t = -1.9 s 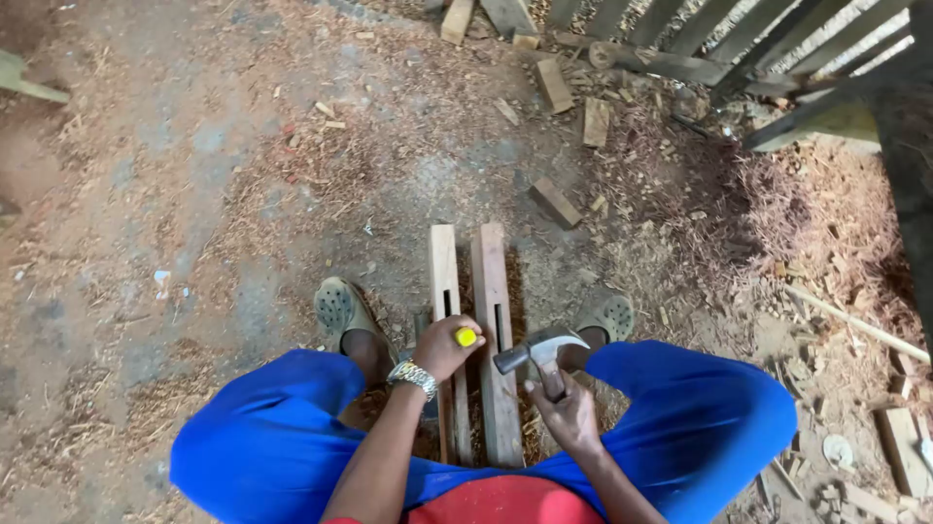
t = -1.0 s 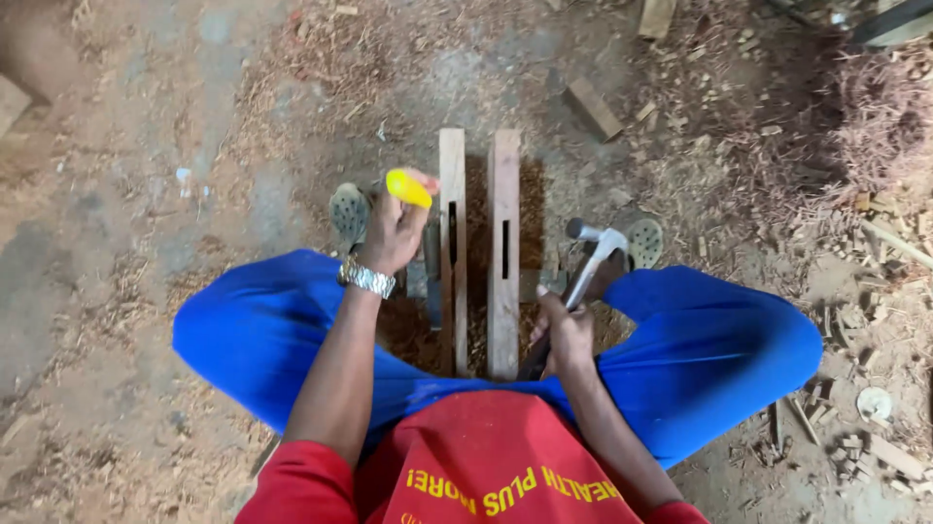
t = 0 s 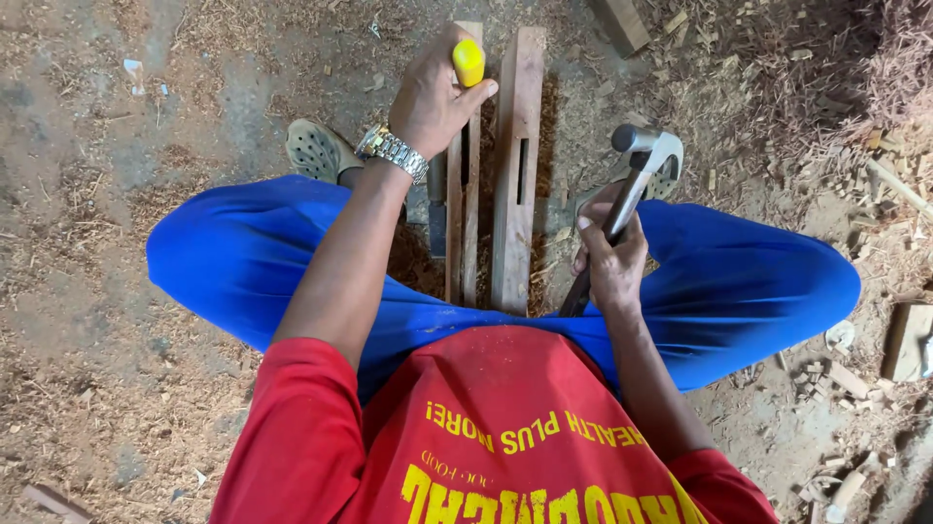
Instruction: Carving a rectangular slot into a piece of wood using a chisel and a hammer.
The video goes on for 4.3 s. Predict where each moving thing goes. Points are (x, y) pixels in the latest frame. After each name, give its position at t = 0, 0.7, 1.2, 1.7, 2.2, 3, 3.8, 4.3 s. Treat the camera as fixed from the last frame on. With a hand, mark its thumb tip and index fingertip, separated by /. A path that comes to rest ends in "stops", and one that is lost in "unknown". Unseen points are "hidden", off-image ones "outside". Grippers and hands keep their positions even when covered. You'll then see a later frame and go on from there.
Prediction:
claw hammer: (627, 204) (598, 174) (559, 154) (509, 139) (509, 110) (511, 99) (569, 129) (567, 129)
yellow-handled chisel: (468, 68) (452, 95) (451, 95) (461, 104) (469, 113) (481, 97) (444, 90) (447, 71)
left hand: (495, 84)/(472, 47) (481, 106)/(469, 87) (478, 105)/(467, 84) (477, 131)/(475, 107) (484, 119)/(473, 112) (499, 103)/(486, 96) (469, 109)/(466, 90) (467, 84)/(440, 56)
right hand: (582, 222)/(594, 211) (565, 221)/(586, 209) (547, 200)/(576, 174) (531, 176)/(544, 138) (536, 157)/(558, 115) (550, 147)/(565, 112) (565, 165)/(586, 144) (555, 170)/(586, 149)

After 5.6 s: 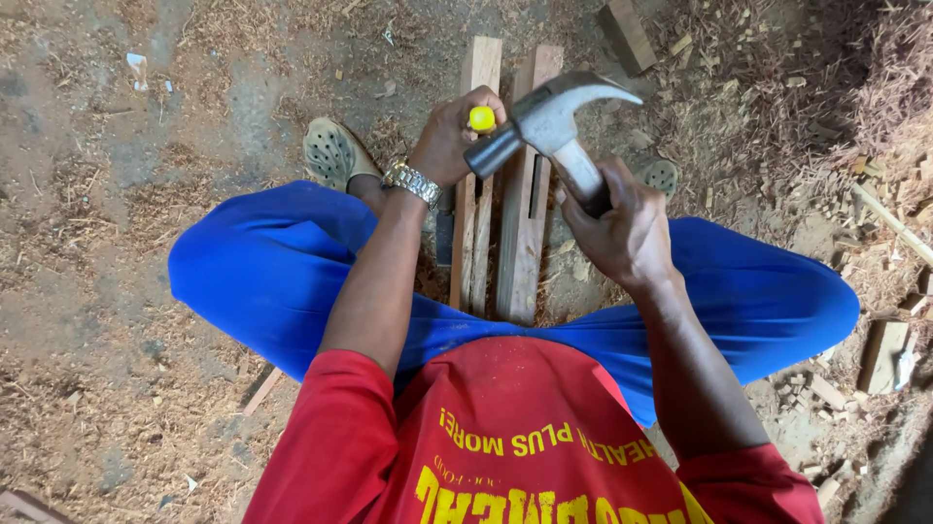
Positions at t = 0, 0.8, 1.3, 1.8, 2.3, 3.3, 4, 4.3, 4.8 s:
claw hammer: (571, 157) (552, 162) (622, 131) (617, 161) (581, 188) (538, 158) (542, 161) (530, 148) (538, 163)
yellow-handled chisel: (481, 121) (482, 119) (473, 73) (490, 93) (493, 122) hidden hidden hidden hidden
left hand: (511, 138)/(497, 123) (497, 133)/(498, 125) (507, 71)/(481, 51) (515, 111)/(505, 90) (512, 138)/(505, 120) (504, 137)/(504, 110) (503, 125)/(498, 118) (494, 132)/(487, 124) (506, 155)/(508, 116)
right hand: (566, 196)/(589, 176) (572, 218)/(582, 178) (604, 183)/(630, 172) (594, 203)/(625, 201) (571, 216)/(595, 207) (542, 196)/(563, 166) (539, 198)/(561, 174) (533, 196)/(558, 170) (545, 200)/(564, 174)

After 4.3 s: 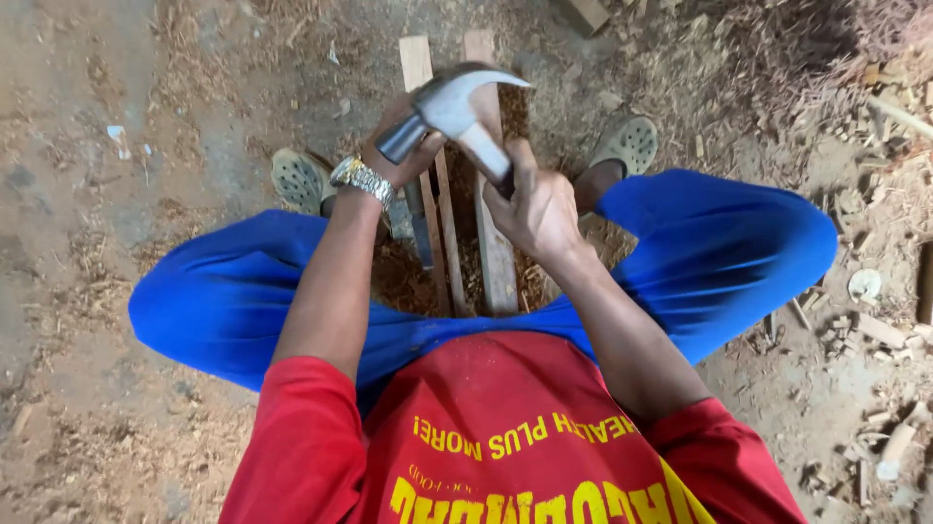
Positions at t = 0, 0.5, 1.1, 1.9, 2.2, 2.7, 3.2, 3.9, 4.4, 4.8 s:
claw hammer: (475, 141) (481, 154) (525, 156) (476, 158) (483, 151) (496, 137) (480, 151) (477, 152) (475, 137) (488, 131)
yellow-handled chisel: hidden hidden (416, 120) (439, 139) (446, 146) (456, 135) hidden hidden (448, 130) (479, 167)
left hand: (448, 132)/(442, 126) (455, 153)/(450, 114) (439, 130)/(430, 115) (455, 151)/(452, 107) (458, 152)/(458, 111) (465, 144)/(462, 128) (464, 147)/(456, 113) (464, 149)/(457, 128) (460, 137)/(453, 135) (471, 175)/(476, 155)
right hand: (488, 187)/(507, 157) (496, 189)/(509, 160) (518, 190)/(537, 169) (508, 197)/(519, 164) (510, 195)/(519, 160) (509, 185)/(520, 164) (508, 182)/(523, 167) (501, 186)/(513, 160) (497, 190)/(504, 152) (506, 188)/(516, 160)

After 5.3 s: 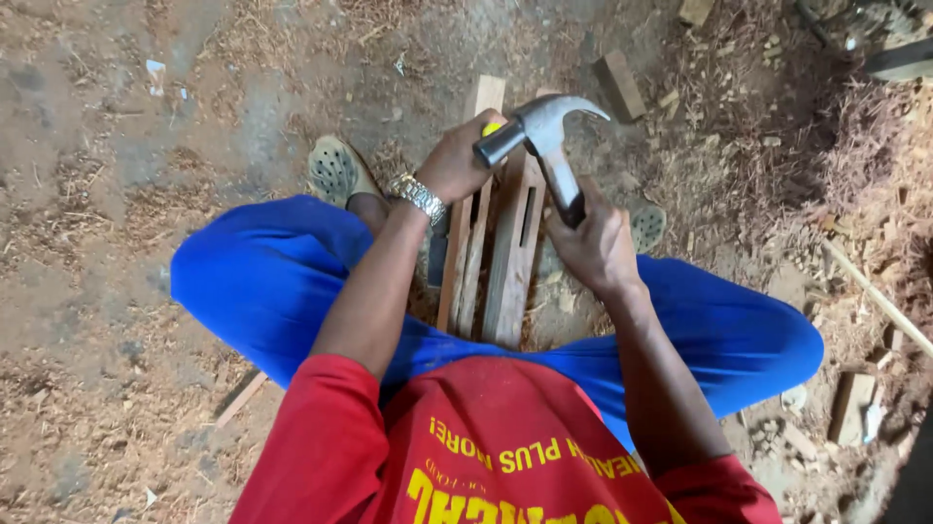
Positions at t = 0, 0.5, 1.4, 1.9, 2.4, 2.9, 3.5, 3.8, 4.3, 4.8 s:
claw hammer: (555, 164) (546, 159) (521, 170) (533, 166) (522, 168) (558, 172) (594, 173) (589, 177) (532, 163) (520, 178)
yellow-handled chisel: (491, 131) hidden hidden (498, 156) (499, 131) (499, 107) (474, 104) (502, 129) (498, 152) (488, 150)
left hand: (501, 148)/(505, 133) (502, 157)/(499, 135) (502, 167)/(499, 143) (509, 167)/(504, 148) (501, 165)/(497, 147) (532, 105)/(516, 119) (514, 102)/(494, 104) (532, 135)/(519, 135) (518, 160)/(514, 142) (520, 159)/(511, 153)
right hand: (553, 215)/(573, 199) (547, 198)/(564, 175) (539, 212)/(561, 184) (540, 211)/(555, 189) (546, 207)/(558, 183) (561, 219)/(578, 201) (579, 209)/(595, 203) (576, 212)/(595, 204) (546, 209)/(562, 194) (536, 234)/(550, 205)

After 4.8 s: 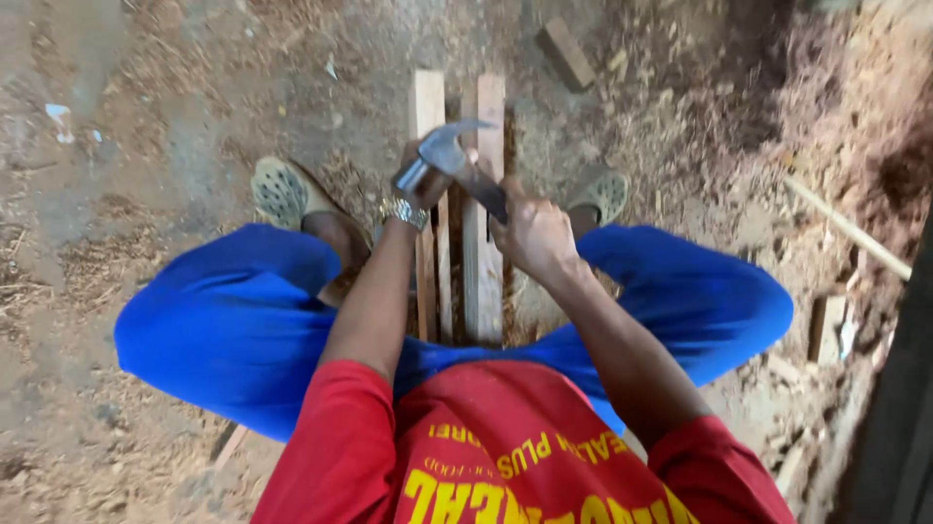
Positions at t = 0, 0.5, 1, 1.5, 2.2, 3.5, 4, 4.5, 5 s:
claw hammer: (472, 179) (471, 178) (474, 191) (471, 179) (465, 176) (514, 172) (623, 186) (681, 194) (748, 269)
yellow-handled chisel: (437, 154) (426, 153) (414, 152) hidden hidden hidden (332, 91) (334, 141) (336, 178)
left hand: (472, 157)/(462, 152) (455, 152)/(454, 142) (443, 157)/(431, 152) (466, 163)/(456, 165) (449, 164)/(446, 150) (437, 153)/(440, 145) (403, 160)/(386, 150) unknown
right hand: (498, 233)/(508, 201) (493, 235)/(505, 203) (490, 229)/(501, 200) (493, 226)/(507, 199) (491, 226)/(502, 193) (520, 221)/(540, 205) (596, 228)/(616, 226) (651, 238)/(664, 241) (697, 283)/(702, 286)

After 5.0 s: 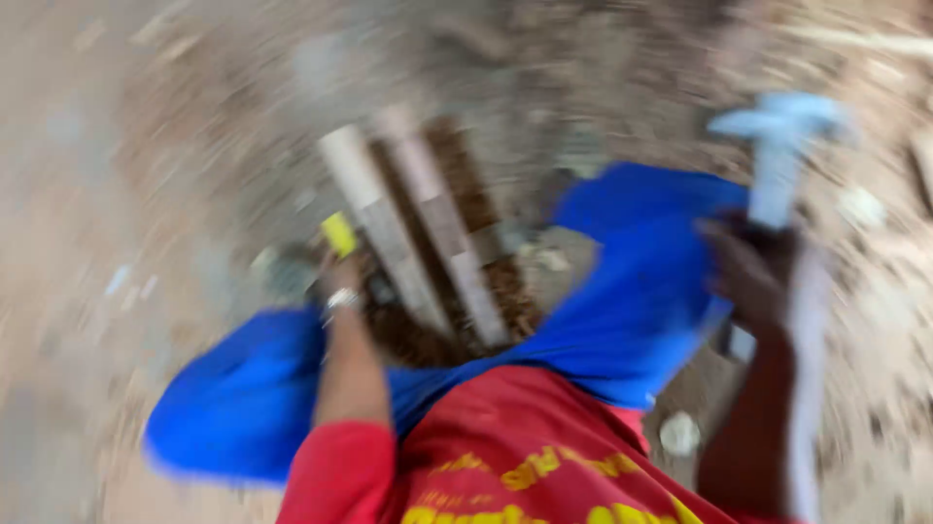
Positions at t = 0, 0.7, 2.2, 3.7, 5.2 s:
claw hammer: (773, 189) (793, 276) (776, 193) (389, 213) (391, 221)
yellow-handled chisel: (341, 240) (390, 231) (350, 260) stops
wooden-handled chisel: (421, 286) (421, 286) (280, 243) hidden hidden
left hand: (343, 239)/(352, 244) (397, 241)/(370, 224) (318, 215)/(304, 204) (392, 195)/(365, 175) (405, 204)/(379, 178)
right hand: (706, 232)/(723, 227) (790, 194)/(798, 214) (718, 211)/(736, 216) (423, 249)/(429, 214) (434, 268)/(437, 226)

